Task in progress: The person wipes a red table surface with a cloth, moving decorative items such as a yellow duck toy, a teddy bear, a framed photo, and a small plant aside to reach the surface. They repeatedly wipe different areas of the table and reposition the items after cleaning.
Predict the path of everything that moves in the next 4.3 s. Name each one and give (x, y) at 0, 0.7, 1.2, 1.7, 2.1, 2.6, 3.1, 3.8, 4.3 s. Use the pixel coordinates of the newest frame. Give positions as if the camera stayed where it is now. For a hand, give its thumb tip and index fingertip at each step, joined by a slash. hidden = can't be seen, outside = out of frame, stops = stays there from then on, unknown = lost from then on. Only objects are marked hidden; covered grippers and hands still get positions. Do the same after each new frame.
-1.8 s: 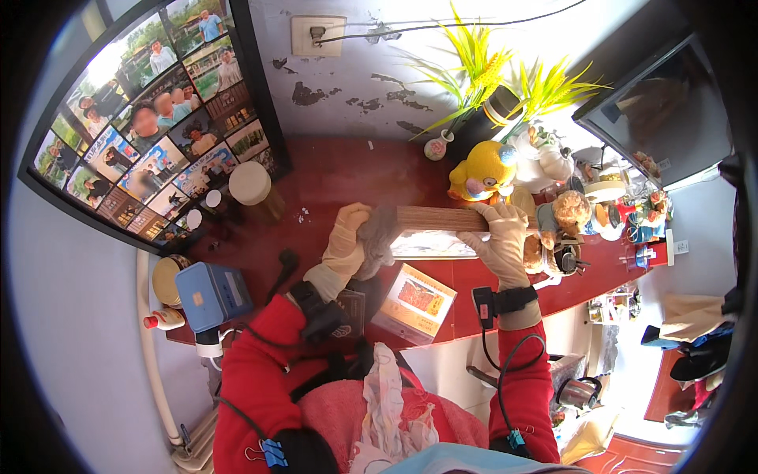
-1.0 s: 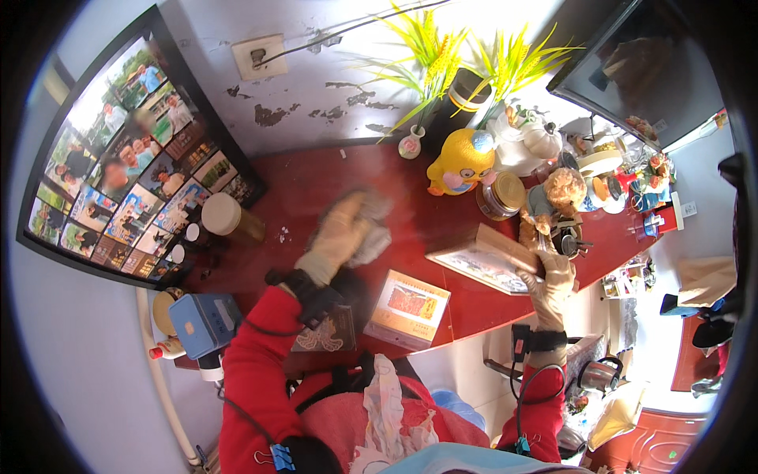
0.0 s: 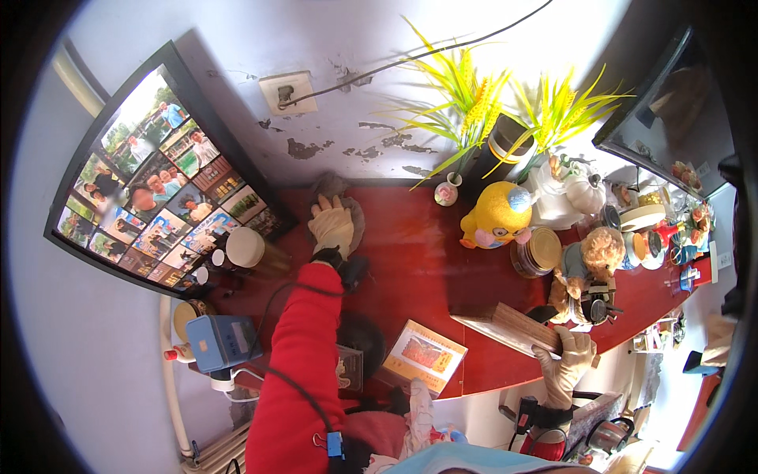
gray cleaning cloth: (334, 204) (391, 199) (319, 200) (331, 203) (385, 208) (318, 205) (352, 204) (380, 268) (374, 268)
wooden framed magnet board: (512, 331) (515, 331) (514, 329) (513, 331) (513, 333) (513, 332) (513, 332) (510, 323) (398, 210)
left hand: (349, 212)/(337, 198) (416, 220)/(419, 197) (349, 211)/(332, 197) (356, 218)/(353, 197) (398, 225)/(418, 211) (345, 209)/(323, 193) (373, 207)/(380, 195) (368, 274)/(376, 276) (366, 277)/(372, 278)
right hand: (529, 349)/(557, 330) (530, 349)/(557, 331) (529, 347)/(559, 331) (532, 348)/(558, 331) (532, 347)/(558, 331) (532, 346)/(559, 330) (533, 347)/(558, 331) (534, 343)/(552, 321) (431, 222)/(453, 191)

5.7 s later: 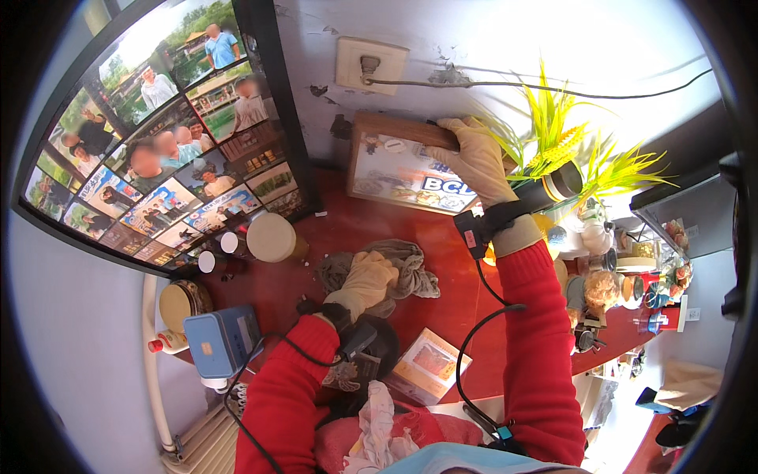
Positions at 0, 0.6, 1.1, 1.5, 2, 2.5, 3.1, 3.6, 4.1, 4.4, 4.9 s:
orange packaged picture card: (429, 365) (429, 365) (429, 365) (426, 363) (433, 365) (443, 308) (451, 198) (449, 184) stops
dark packaged peacock ornament: (343, 376) (343, 376) (343, 376) (343, 376) (343, 376) (343, 376) (343, 376) (343, 376) (340, 365) (350, 376) (443, 216)
left hand: (386, 282)/(391, 285) (381, 279)/(386, 282) (390, 288)/(396, 282) (405, 343)/(408, 332) (425, 353)/(426, 338) (418, 291)/(421, 278) (440, 177)/(446, 170) (384, 258)/(394, 235) (317, 370)/(295, 341) (317, 370)/(319, 363) (410, 203)/(412, 193)
right hand: (432, 152)/(442, 125) (448, 237)/(446, 216) (454, 379)/(473, 361) (451, 375)/(455, 368) (457, 368)/(454, 366) (475, 330)/(476, 318) (459, 328)/(469, 315) (464, 327)/(474, 313) (430, 341)/(437, 325) (440, 330)/(445, 318) (435, 332)/(440, 321)

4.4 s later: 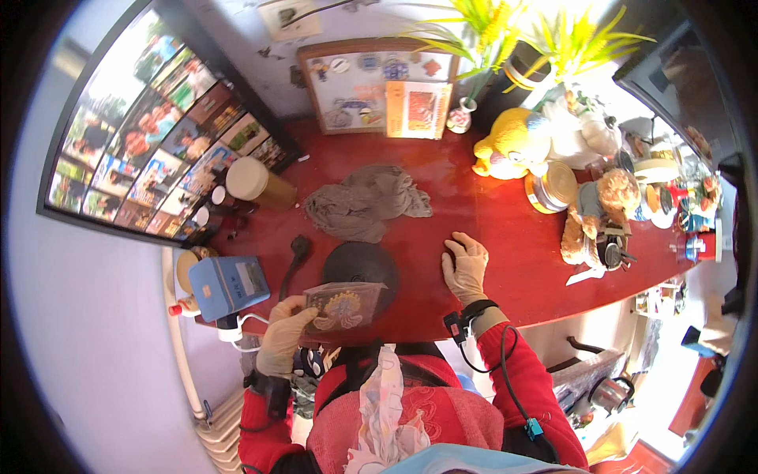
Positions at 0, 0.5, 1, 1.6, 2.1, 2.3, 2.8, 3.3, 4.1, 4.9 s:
gray cleaning cloth: (366, 201) (366, 201) (366, 201) (366, 201) (358, 207) (402, 234) (398, 187) (408, 205) (415, 202) (415, 202)
dark packaged peacock ornament: (343, 306) (414, 132) (423, 127) stops
black round kettle base with cord: (359, 271) (359, 271) (359, 271) (359, 271) (359, 271) (359, 271) (359, 271) (359, 271) (376, 299) (582, 351)
left hand: (315, 305)/(317, 299) (385, 130)/(385, 120) (389, 129)/(382, 125) (362, 239)/(349, 211) (350, 306)/(324, 280) (336, 303)/(312, 275) (328, 317)/(305, 291) (310, 328)/(291, 300) (304, 327)/(294, 297) (462, 393)/(489, 373)
right hand: (446, 256)/(448, 242) (442, 259)/(444, 246) (444, 260)/(446, 247) (437, 243)/(446, 223) (369, 224)/(373, 198) (414, 250)/(422, 227) (408, 190)/(423, 164) (430, 217)/(431, 183) (349, 353)/(350, 344) (512, 376)/(504, 368)

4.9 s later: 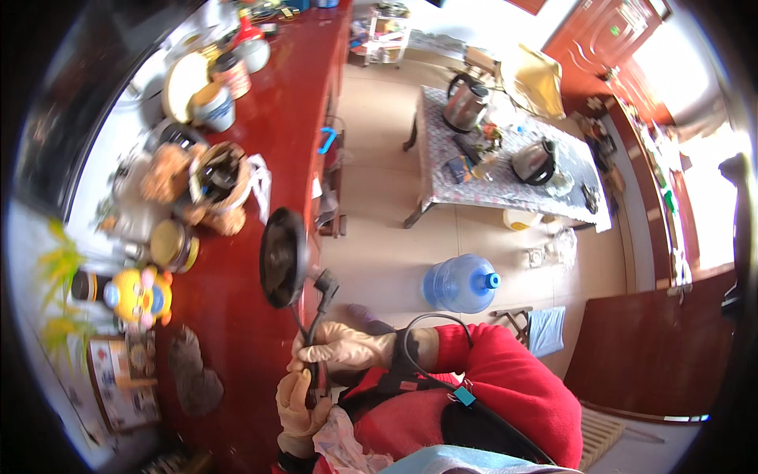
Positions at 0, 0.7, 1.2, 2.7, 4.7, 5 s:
gray cleaning cloth: (194, 374) (194, 374) (194, 374) (194, 374) (233, 344) (279, 405)
black round kettle base with cord: (284, 257) (417, 271) (404, 238) (286, 79) (278, 84) (278, 84)
left hand: (328, 395)/(302, 372) (317, 342)/(308, 325) (301, 351)/(290, 337) (348, 319)/(338, 322) (293, 460)/(288, 464) (293, 460)/(288, 463)
right hand: (301, 355)/(297, 358) (428, 295)/(428, 304) (421, 266)/(414, 275) (282, 100)/(292, 99) (246, 371)/(225, 374) (284, 401)/(271, 417)

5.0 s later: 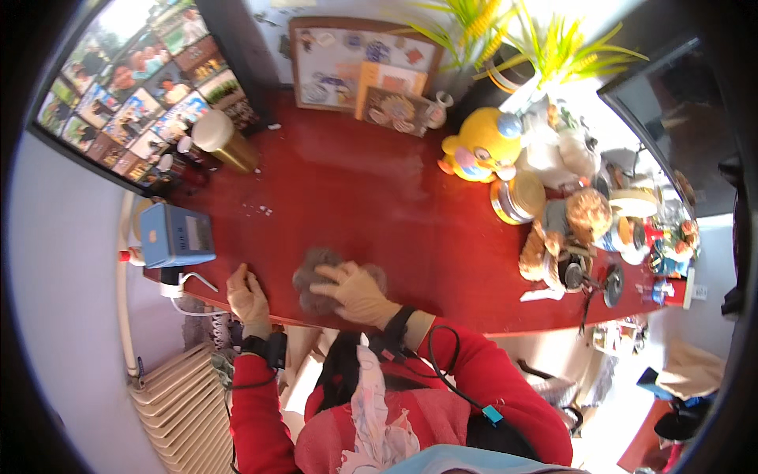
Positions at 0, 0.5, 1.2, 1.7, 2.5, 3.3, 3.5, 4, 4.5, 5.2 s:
gray cleaning cloth: (329, 282) (324, 147) (425, 283) (341, 175) (432, 228) (362, 205) (363, 206) (357, 224) (328, 189) (325, 187)
gold canister with white lid: (224, 140) (224, 140) (224, 140) (224, 140) (224, 140) (225, 138) (231, 143) (308, 231) stops
left hand: (250, 275)/(243, 265) (257, 277)/(252, 268) (250, 275)/(246, 263) (248, 273)/(243, 262) (225, 277)/(237, 267) (252, 141)/(208, 139) (261, 152)/(222, 137) (326, 253)/(305, 201) (323, 255)/(307, 199) (319, 243)/(310, 203)
right hand: (343, 300)/(323, 280) (310, 167)/(306, 138) (422, 311)/(411, 295) (326, 199)/(325, 171) (424, 232)/(431, 206) (353, 227)/(352, 198) (352, 228)/(353, 199) (343, 255)/(346, 216) (307, 193)/(323, 166) (295, 186)/(310, 166)

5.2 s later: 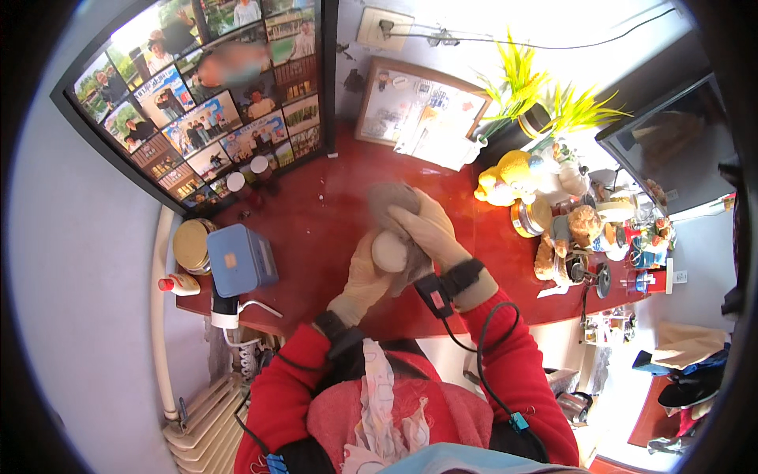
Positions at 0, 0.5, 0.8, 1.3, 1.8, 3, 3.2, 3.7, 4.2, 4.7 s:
gray cleaning cloth: (396, 213) (382, 234) (406, 248) (419, 251) (414, 246) (470, 267) (396, 272) (376, 243) (494, 255) (484, 284)
gold canister with white lid: (391, 251) (386, 255) (389, 256) (393, 256) (391, 263) (300, 286) (296, 294) (282, 323) (285, 312) (325, 288)
left hand: (405, 261)/(390, 227) (408, 264)/(390, 228) (397, 265)/(387, 231) (390, 283)/(379, 230) (377, 284)/(365, 236) (311, 313)/(272, 259) (300, 322)/(258, 263) (296, 354)/(240, 293) (291, 342)/(245, 277) (324, 319)/(285, 245)
right hand: (394, 213)/(397, 195) (386, 244)/(386, 216) (394, 269)/(394, 240) (417, 247)/(415, 227) (408, 248)/(405, 229) (460, 264)/(469, 255) (392, 293)/(389, 280) (371, 265)/(370, 247) (488, 263)/(506, 243) (479, 306)/(487, 292)

